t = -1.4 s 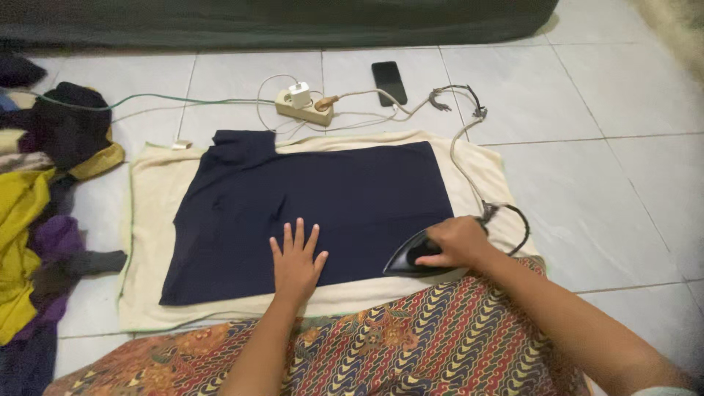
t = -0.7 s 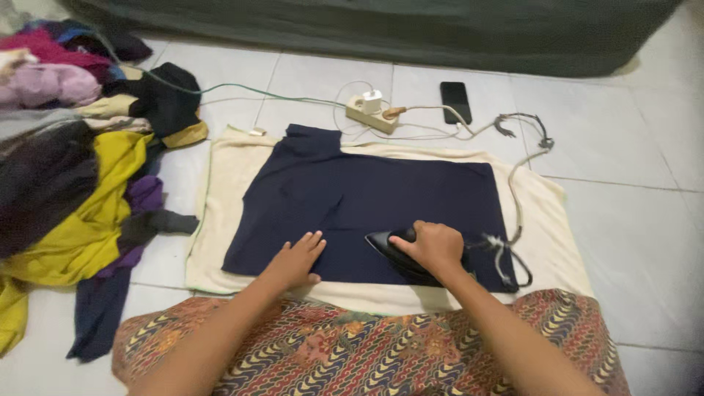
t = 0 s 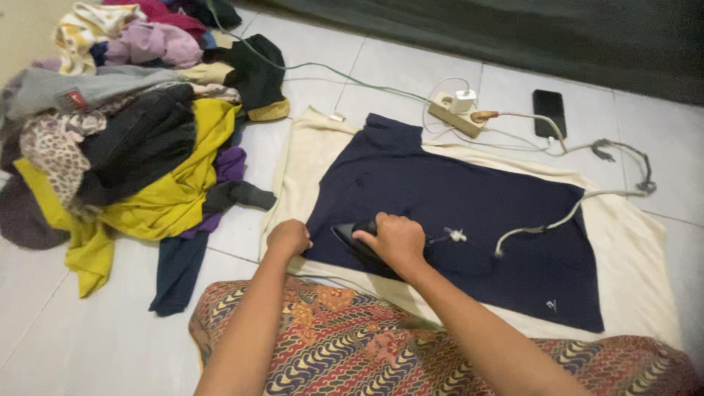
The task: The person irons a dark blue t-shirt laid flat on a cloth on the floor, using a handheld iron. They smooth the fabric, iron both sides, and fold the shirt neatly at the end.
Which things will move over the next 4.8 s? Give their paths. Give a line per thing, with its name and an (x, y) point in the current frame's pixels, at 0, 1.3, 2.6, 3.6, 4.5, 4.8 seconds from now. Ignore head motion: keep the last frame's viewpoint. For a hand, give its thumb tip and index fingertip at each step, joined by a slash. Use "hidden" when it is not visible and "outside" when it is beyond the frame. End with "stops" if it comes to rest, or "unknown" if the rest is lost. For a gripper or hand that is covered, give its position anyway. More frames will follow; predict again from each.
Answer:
black clothes iron: (377, 246) (519, 281) (555, 274) (555, 274) (367, 223) (367, 226)
dark blue t-shirt: (445, 225) (445, 225) (429, 209) (438, 213) stops
left hand: (309, 244)/(304, 238) (440, 260)/(434, 224) (329, 210)/(328, 195) (358, 232)/(352, 205) (331, 234)/(317, 228) (334, 246)/(321, 239)
right hand: (354, 237)/(384, 232) (495, 271)/(528, 269) (360, 237)/(372, 229) (512, 255)/(537, 221) (353, 208)/(375, 204) (353, 210)/(376, 206)

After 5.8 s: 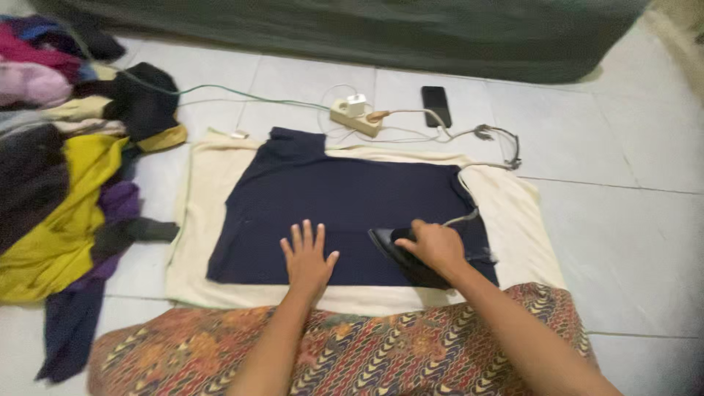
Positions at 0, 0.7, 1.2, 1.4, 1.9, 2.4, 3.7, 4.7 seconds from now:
black clothes iron: (416, 257) (396, 192) (406, 198) (332, 196) (279, 177) (413, 177) (465, 172) (531, 173)
left hand: (337, 252)/(320, 223) (330, 199)/(319, 177) (284, 183)/(280, 169) (257, 188)/(247, 184) (223, 177)/(226, 170) (345, 195)/(338, 164) (364, 190)/(357, 168) (368, 191)/(360, 168)
right hand: (398, 243)/(420, 236) (377, 187)/(395, 184) (391, 203)/(404, 192) (322, 213)/(337, 197) (262, 184)/(281, 175) (396, 168)/(419, 169) (446, 170)/(466, 163) (543, 190)/(542, 194)

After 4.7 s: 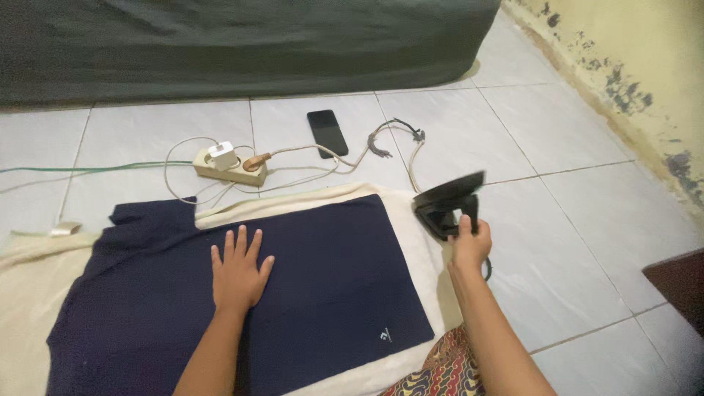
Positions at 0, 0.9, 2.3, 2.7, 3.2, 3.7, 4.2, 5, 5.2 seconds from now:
black clothes iron: (449, 205) (459, 221) (451, 248) stops
dark blue t-shirt: (244, 299) (244, 299) (273, 315) (262, 349) (257, 354) (256, 346) (251, 358) (237, 363) (242, 355)
left hand: (271, 258)/(258, 230) (375, 242)/(371, 215) (137, 240)/(138, 237) (113, 359)/(105, 350) (107, 361)/(103, 359) (112, 390)/(107, 387) (110, 370)/(97, 374) (210, 351)/(212, 335) (206, 357)/(202, 347)
right hand: (464, 217)/(465, 220) (465, 233)/(476, 233) (387, 220)/(387, 212) (418, 278)/(419, 267) (419, 298)/(417, 278) (424, 291)/(422, 273) (311, 315)/(314, 313) (394, 293)/(387, 285) (400, 290)/(394, 282)

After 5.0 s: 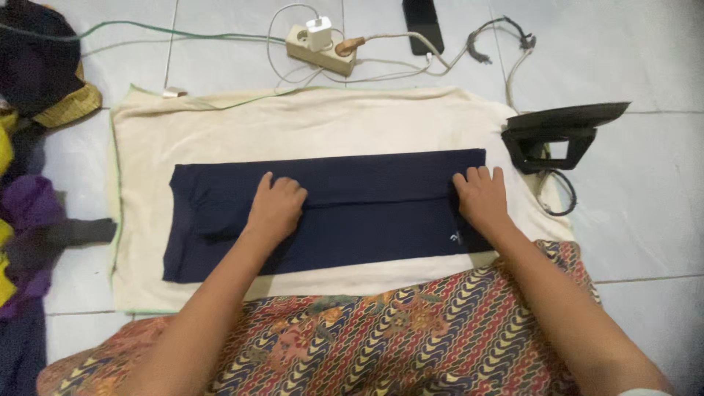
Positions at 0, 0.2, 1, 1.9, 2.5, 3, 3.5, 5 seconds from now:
black clothes iron: (557, 134) (557, 134) (557, 134) (459, 154) (422, 160) (371, 168) (332, 169) (325, 173)
left hand: (299, 208)/(302, 195) (294, 213)/(289, 205) (341, 183)/(332, 144) (377, 198)/(382, 194) (342, 174)/(335, 142) (298, 158)/(288, 156) (246, 174)/(239, 165) (277, 179)/(258, 151)
right hand: (466, 190)/(461, 181) (472, 188)/(467, 180) (541, 163)/(559, 167) (430, 145)/(462, 143) (396, 150)/(422, 148) (346, 152)/(376, 154) (310, 153)/(339, 156) (293, 150)/(326, 151)

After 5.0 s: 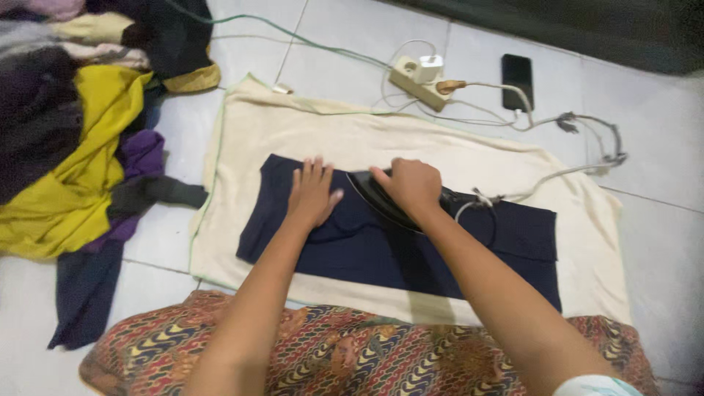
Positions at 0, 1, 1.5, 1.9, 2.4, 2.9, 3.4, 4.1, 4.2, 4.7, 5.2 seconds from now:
black clothes iron: (397, 199) (533, 224) (480, 219) (433, 203) (433, 203) (431, 197) (326, 191) (328, 193) (327, 190) (333, 188) (323, 209)
dark blue t-shirt: (398, 234) (398, 234) (398, 234) (414, 246) (397, 242) (397, 230) (403, 235) stops
left hand: (340, 193)/(328, 163) (432, 217)/(417, 183) (349, 210)/(346, 183) (278, 249)/(270, 226) (276, 163)/(277, 162) (286, 211)/(290, 192) (244, 185)/(240, 169) (287, 219)/(271, 206) (286, 220)/(271, 207) (278, 209)/(266, 199) (240, 165)/(243, 151)
right hand: (370, 171)/(398, 178) (524, 190)/(543, 204) (462, 200)/(484, 204) (339, 214)/(361, 202) (352, 193)/(358, 186) (424, 177)/(436, 168) (301, 175)/(325, 164) (301, 187)/(328, 174) (299, 183)/(327, 171) (305, 179)/(335, 167) (292, 197)/(321, 188)

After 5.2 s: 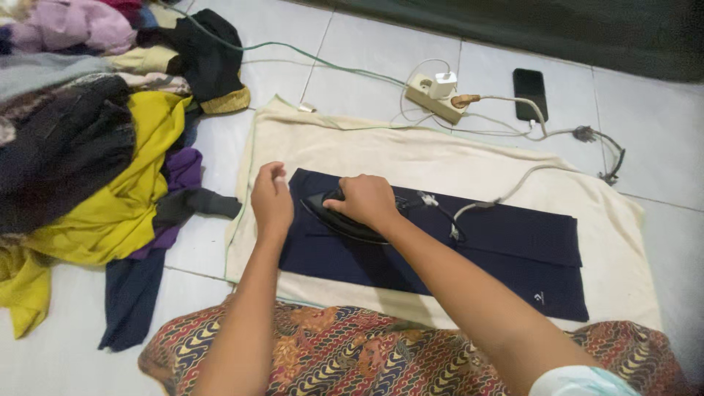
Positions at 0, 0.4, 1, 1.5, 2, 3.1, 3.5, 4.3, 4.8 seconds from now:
black clothes iron: (352, 218) (406, 224) (549, 233) (561, 230) (541, 207) (561, 219) (618, 237) (567, 178) (601, 190)
dark blue t-shirt: (431, 245) (431, 245) (431, 245) (431, 245) (431, 245) (431, 245) (418, 235) (424, 236) (365, 231)
left hand: (278, 179)/(280, 166) (354, 198)/(345, 173) (407, 218)/(399, 185) (459, 237)/(463, 214) (487, 247)/(495, 239) (522, 240)/(518, 220) (551, 249)/(554, 238) (484, 228)/(490, 189) (320, 223)/(317, 181)
right hand: (325, 207)/(350, 198) (391, 196)/(415, 200) (537, 203)/(561, 216) (546, 204)/(569, 209) (529, 184)/(540, 191) (560, 182)/(571, 198) (622, 204)/(632, 225) (587, 193)/(582, 188) (485, 230)/(490, 208)

